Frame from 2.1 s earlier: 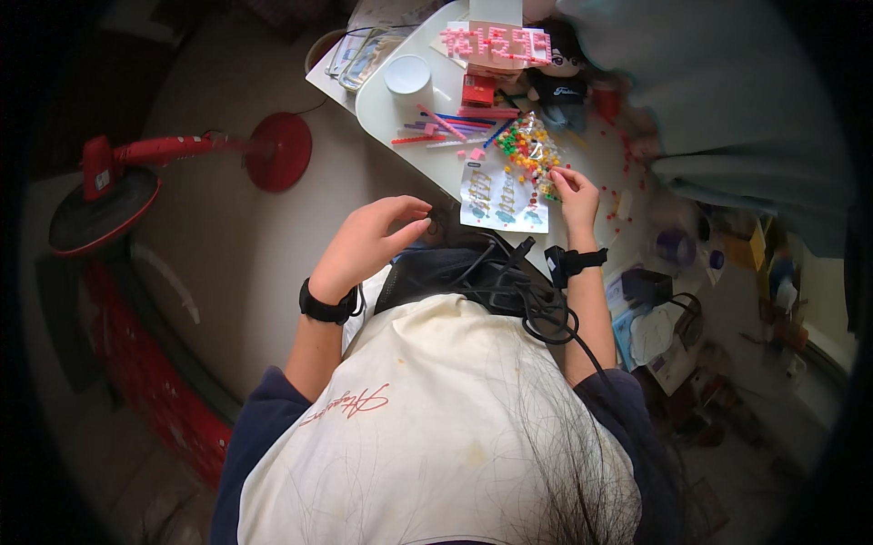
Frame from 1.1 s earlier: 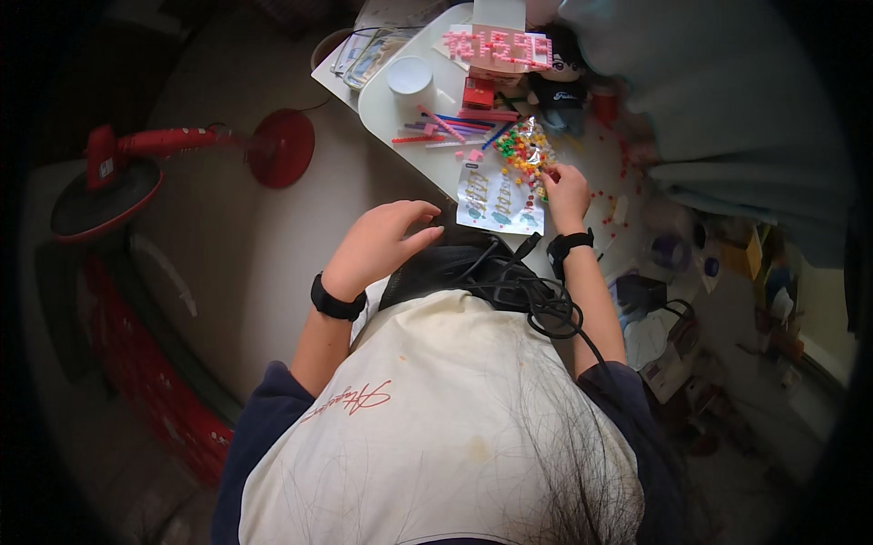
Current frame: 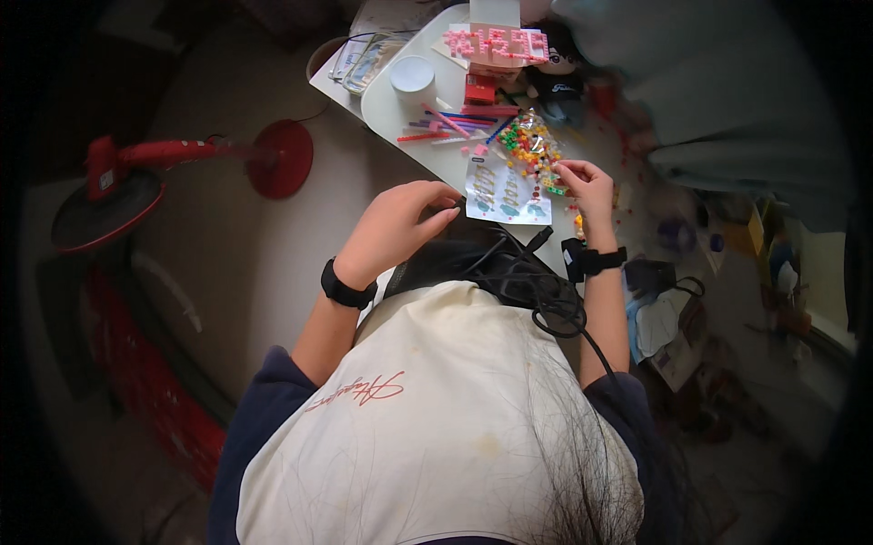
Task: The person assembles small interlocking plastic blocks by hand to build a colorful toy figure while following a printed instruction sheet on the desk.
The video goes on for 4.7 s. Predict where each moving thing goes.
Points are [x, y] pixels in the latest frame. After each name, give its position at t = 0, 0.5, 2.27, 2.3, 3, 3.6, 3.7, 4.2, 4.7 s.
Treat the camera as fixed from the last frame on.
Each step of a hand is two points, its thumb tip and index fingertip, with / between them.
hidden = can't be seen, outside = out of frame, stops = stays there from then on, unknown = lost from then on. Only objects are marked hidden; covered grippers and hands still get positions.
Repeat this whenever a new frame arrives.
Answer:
left hand: [452, 214]/[453, 197] [433, 208]/[431, 199] [460, 217]/[459, 207] [460, 217]/[459, 207] [431, 220]/[429, 210] [437, 220]/[431, 208] [438, 220]/[431, 210] [432, 219]/[426, 207] [467, 210]/[472, 191]
right hand: [559, 166]/[559, 163] [540, 189]/[538, 182] [535, 191]/[533, 183] [534, 193]/[532, 184] [547, 190]/[550, 184] [546, 185]/[548, 178] [547, 187]/[550, 182] [546, 189]/[548, 185] [543, 188]/[546, 178]

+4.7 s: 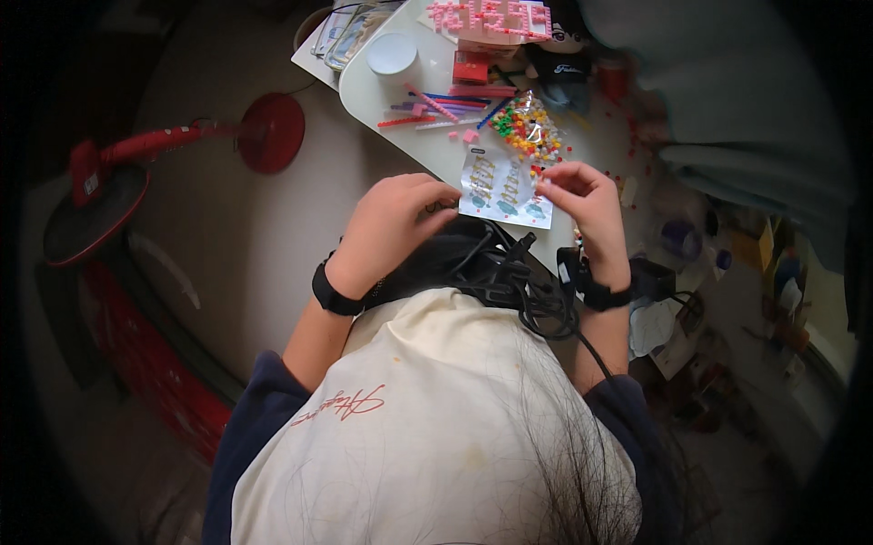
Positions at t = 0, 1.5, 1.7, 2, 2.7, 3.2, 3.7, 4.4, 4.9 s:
small white block: hidden hidden hidden [473, 410] [470, 386] [444, 332] [470, 312] [511, 326] [511, 329]
left hand: [449, 217]/[455, 196] [402, 303]/[404, 287] [395, 342]/[403, 330] [414, 383]/[423, 370] [428, 386]/[443, 373] [425, 333]/[435, 313] [452, 320]/[458, 298] [495, 334]/[500, 313] [498, 338]/[505, 319]
right hand: [539, 188]/[542, 176] outside [452, 500]/[411, 517] [467, 405]/[471, 395] [484, 391]/[483, 388] [587, 201]/[588, 189] [546, 171]/[551, 163] [541, 168]/[545, 162] [540, 165]/[542, 161]

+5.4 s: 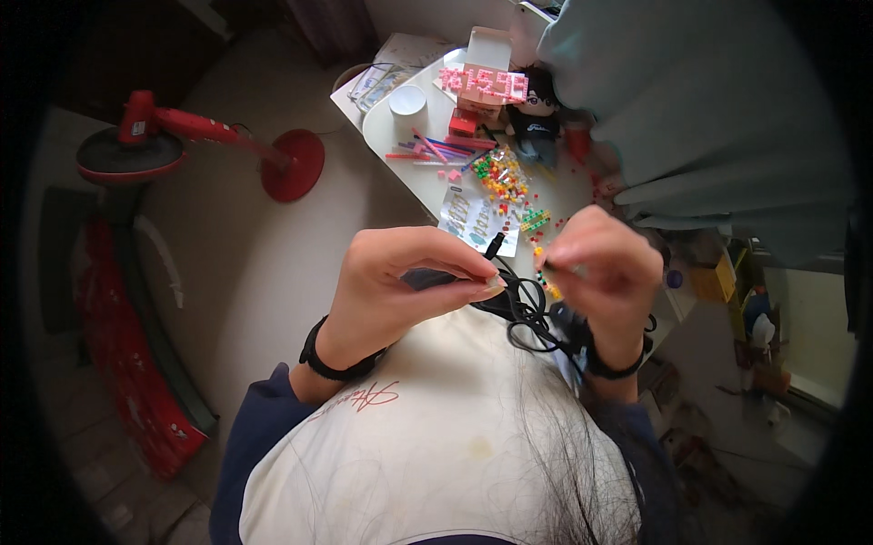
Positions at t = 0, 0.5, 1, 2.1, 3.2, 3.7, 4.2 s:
small white block: [495, 282] [505, 293] [501, 288] [480, 262] hidden [461, 281] [389, 250]
small black block: [548, 264] [518, 285] [510, 285] [490, 260] hidden [469, 279] [400, 248]
left hand: [476, 289]/[482, 267] [486, 303]/[489, 282] [480, 296]/[485, 277] [470, 273]/[469, 238] [477, 288]/[482, 267] [455, 289]/[463, 265] [391, 263]/[396, 240]
right hand: [544, 260]/[549, 243] [516, 292]/[515, 273] [511, 289]/[508, 270] [499, 271]/[493, 252] [485, 282]/[479, 241] [527, 200]/[523, 200] [498, 210]/[499, 206]

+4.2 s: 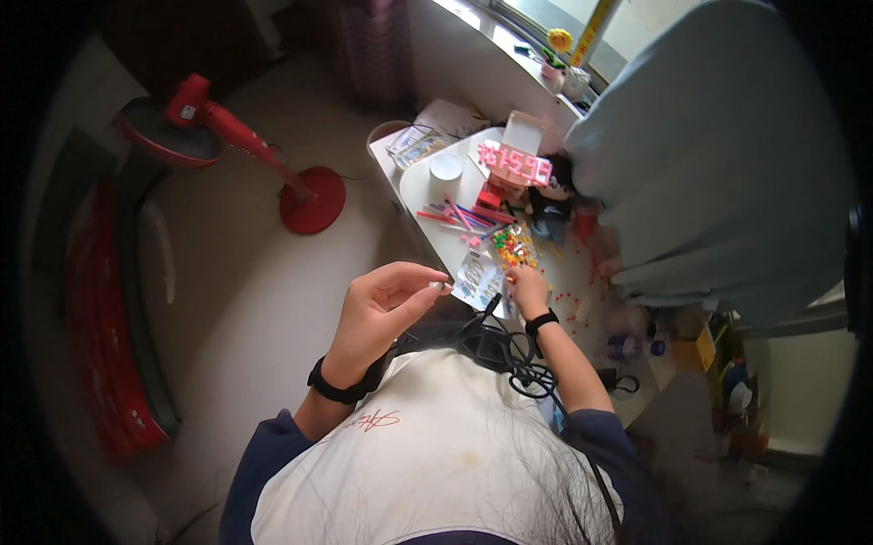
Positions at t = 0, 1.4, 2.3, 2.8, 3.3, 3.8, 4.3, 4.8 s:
small white block: [435, 286] [485, 331] [492, 323] [494, 329] [498, 335] [496, 353] [494, 370] [492, 386]
small black block: [445, 286] [493, 329] [500, 322] [502, 327] [505, 333] [503, 351] [501, 368] [499, 384]
small white block: hidden [522, 334] [510, 321] [511, 326] [514, 332] [498, 363] [504, 386] [508, 384]
left hand: [435, 296]/[442, 279] [476, 343]/[483, 320] [482, 329]/[492, 311] [482, 334]/[493, 316] [486, 339]/[498, 324] [482, 369]/[491, 356] [479, 393]/[496, 382] [489, 383]/[505, 373]
right hand: [507, 279]/[508, 276] [521, 342]/[523, 320] [514, 323]/[512, 307] [514, 327]/[514, 311] [519, 332]/[519, 319] [503, 368]/[504, 347] [495, 399]/[497, 382] [496, 393]/[500, 382]

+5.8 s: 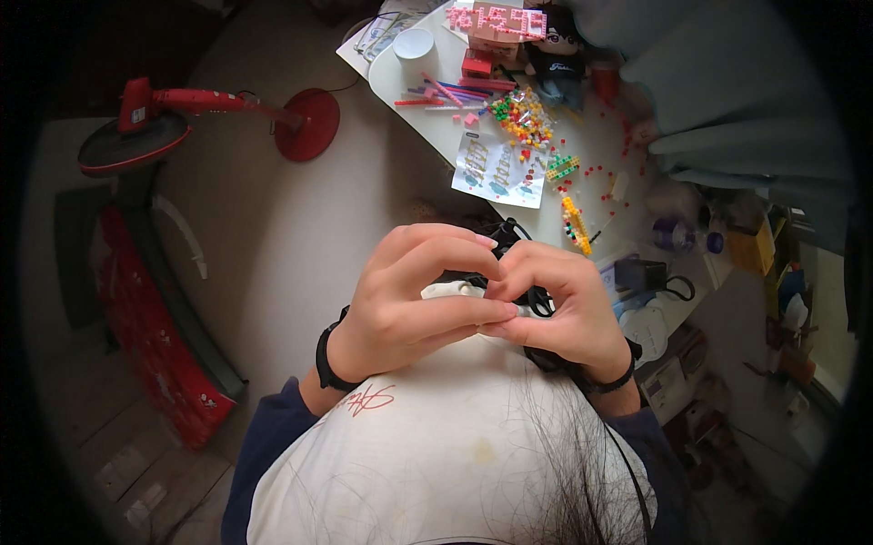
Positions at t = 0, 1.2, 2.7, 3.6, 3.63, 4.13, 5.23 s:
small white block: hidden [494, 306] [429, 265] [471, 268] stops
small black block: hidden [503, 302] [436, 262] [484, 266] stops
small white block: hidden [512, 298] [445, 258] [497, 263] stops
left hand: [486, 323]/[508, 305] [457, 329]/[459, 280] [422, 271]/[430, 249] [474, 280]/[481, 251] [475, 280]/[481, 250] [476, 280]/[480, 252] [472, 269]/[483, 251]
right hand: [492, 327]/[499, 308] [503, 313]/[506, 295] [549, 163]/[553, 160] [522, 267]/[519, 246] [521, 267]/[518, 246] [512, 266]/[507, 247] [504, 267]/[501, 242]

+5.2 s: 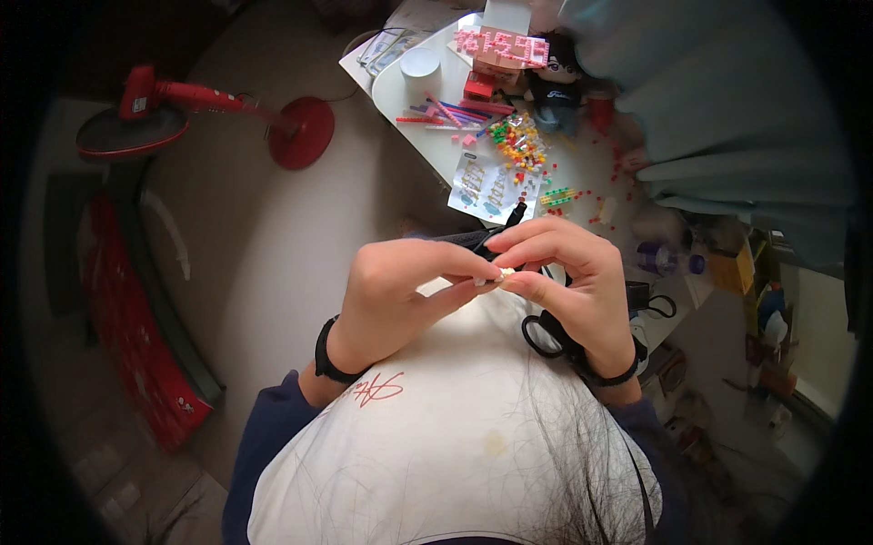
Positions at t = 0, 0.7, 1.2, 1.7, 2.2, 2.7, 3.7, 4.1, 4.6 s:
small white block: [480, 281] [460, 250] [461, 232] [478, 232] [485, 254] [489, 257] [488, 257] [486, 259] [486, 264]
small black block: [491, 279] [471, 250] [470, 232] [490, 231] [497, 253] [500, 256] [499, 256] [497, 258] [495, 262]
small white block: [502, 275] [482, 248] [477, 231] [502, 231] [509, 250] [511, 255] [510, 253] [507, 256] [504, 260]
small pale yellow block: [509, 272] [491, 246] [483, 233] [513, 230] [521, 248] [522, 251] [522, 249] [519, 252] [514, 256]
small cream block: hidden hidden hidden [563, 225] [540, 244] [535, 248] [532, 250] [529, 252] [522, 256]
left hand: [475, 283]/[488, 266] [475, 258]/[485, 230] [461, 242]/[473, 217] [488, 245]/[502, 214] [498, 268]/[511, 234] [501, 268]/[512, 236] [495, 265]/[509, 236] [495, 267]/[508, 238] [492, 269]/[505, 242]
right hand: [506, 281]/[505, 259] [579, 164]/[580, 162] [551, 175]/[551, 172] [575, 224]/[570, 201] [538, 249]/[538, 226] [535, 252]/[537, 233] [539, 251]/[536, 231] [538, 253]/[534, 234] [536, 255]/[535, 238]

